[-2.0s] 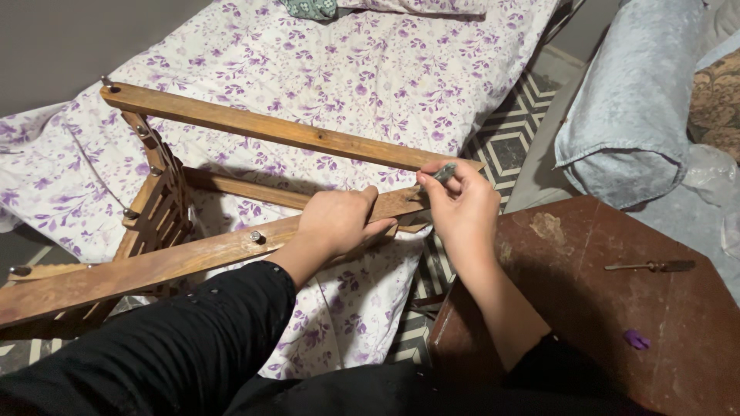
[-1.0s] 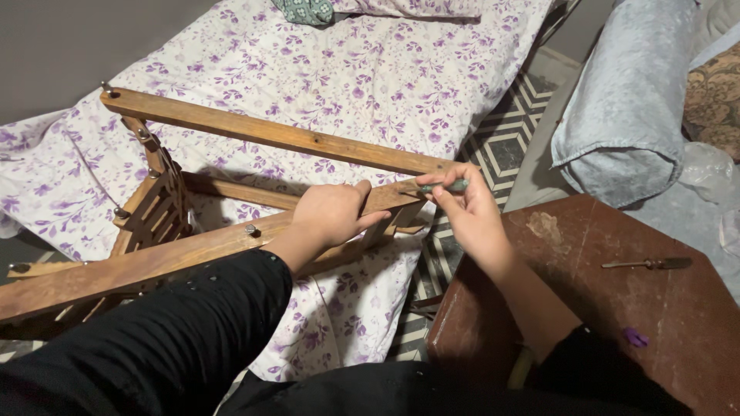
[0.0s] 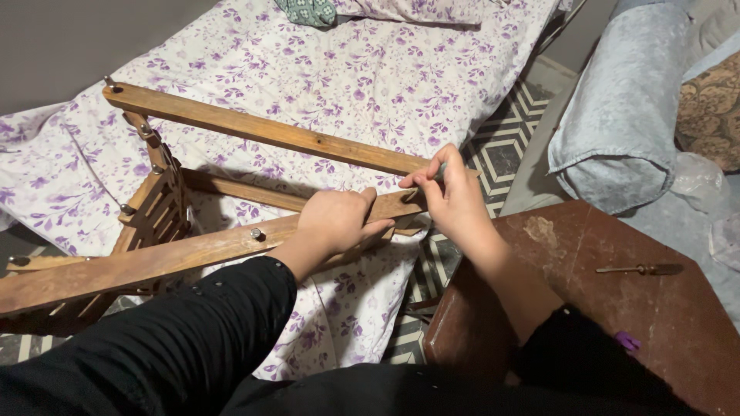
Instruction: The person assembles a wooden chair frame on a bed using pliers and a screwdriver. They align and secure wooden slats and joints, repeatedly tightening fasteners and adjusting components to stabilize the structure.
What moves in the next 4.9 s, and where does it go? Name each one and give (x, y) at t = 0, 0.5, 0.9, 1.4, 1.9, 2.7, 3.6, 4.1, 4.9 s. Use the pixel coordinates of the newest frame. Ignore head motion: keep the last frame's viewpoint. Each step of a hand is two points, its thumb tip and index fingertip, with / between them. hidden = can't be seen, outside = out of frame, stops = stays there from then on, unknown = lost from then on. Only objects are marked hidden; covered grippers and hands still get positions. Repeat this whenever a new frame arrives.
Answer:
green-handled screwdriver: (430, 181) (428, 184) (426, 182) (424, 181) (437, 187) (424, 181) (422, 185) (416, 191) (413, 186)
right hand: (421, 171)/(432, 171) (441, 153)/(434, 161) (452, 148)/(443, 141) (435, 133)/(443, 151) (481, 140)/(470, 146) (440, 130)/(438, 159) (440, 136)/(432, 173) (430, 154)/(418, 182) (419, 139)/(413, 182)

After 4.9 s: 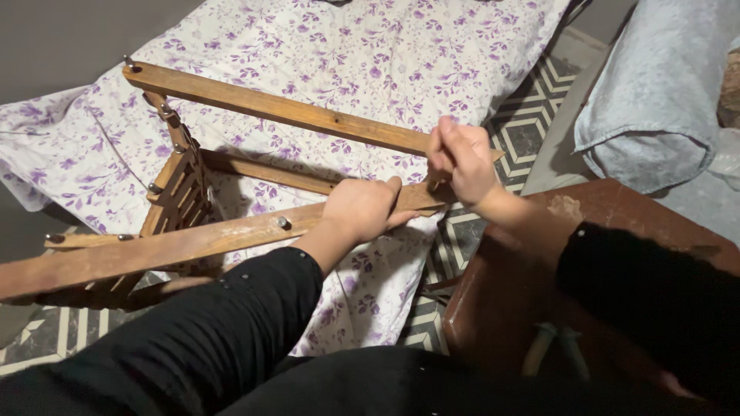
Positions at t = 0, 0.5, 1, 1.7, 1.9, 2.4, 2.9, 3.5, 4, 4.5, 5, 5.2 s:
green-handled screwdriver: (441, 171) (442, 174) (446, 166) (438, 168) (482, 157) (506, 133) (493, 137) (493, 141) (490, 144) (484, 149) (483, 149) (477, 156)
left hand: (413, 215)/(384, 196) (412, 213)/(384, 194) (414, 215)/(385, 194) (415, 218)/(389, 196) (411, 224)/(387, 198) (413, 225)/(389, 199) (408, 222)/(390, 198) (399, 219)/(389, 197) (398, 218)/(390, 194) (392, 215)/(390, 195) (398, 216)/(393, 196) (398, 217)/(390, 197)
right hand: (450, 121)/(440, 167) (460, 118)/(440, 161) (469, 106)/(454, 148) (430, 119)/(440, 161) (534, 115)/(523, 134) (554, 88)/(547, 120) (527, 83)/(526, 120) (520, 85)/(524, 122) (512, 100)/(521, 132) (495, 97)/(507, 130) (485, 97)/(503, 126) (469, 109)/(491, 134)

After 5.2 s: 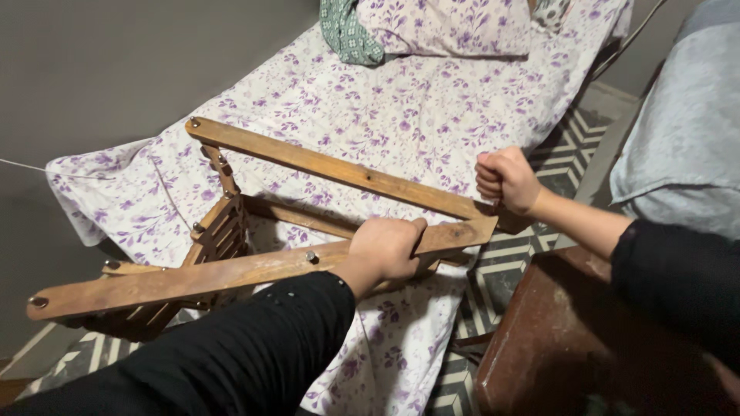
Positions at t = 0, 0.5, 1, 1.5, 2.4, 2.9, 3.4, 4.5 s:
green-handled screwdriver: (495, 199) (515, 205) (498, 205) (492, 207) (499, 212) (502, 217) (513, 222) (490, 219)
left hand: (420, 259)/(411, 240) (417, 259)/(407, 240) (405, 260)/(402, 241) (406, 261)/(402, 242) (404, 257)/(405, 235) (402, 253)/(401, 234) (399, 254)/(404, 230) (396, 254)/(394, 236)
right hand: (484, 156)/(508, 178) (554, 161)/(551, 191) (529, 152)/(532, 188) (514, 149)/(523, 185) (522, 154)/(527, 190) (538, 165)/(532, 201) (573, 184)/(548, 205) (518, 177)/(514, 214)

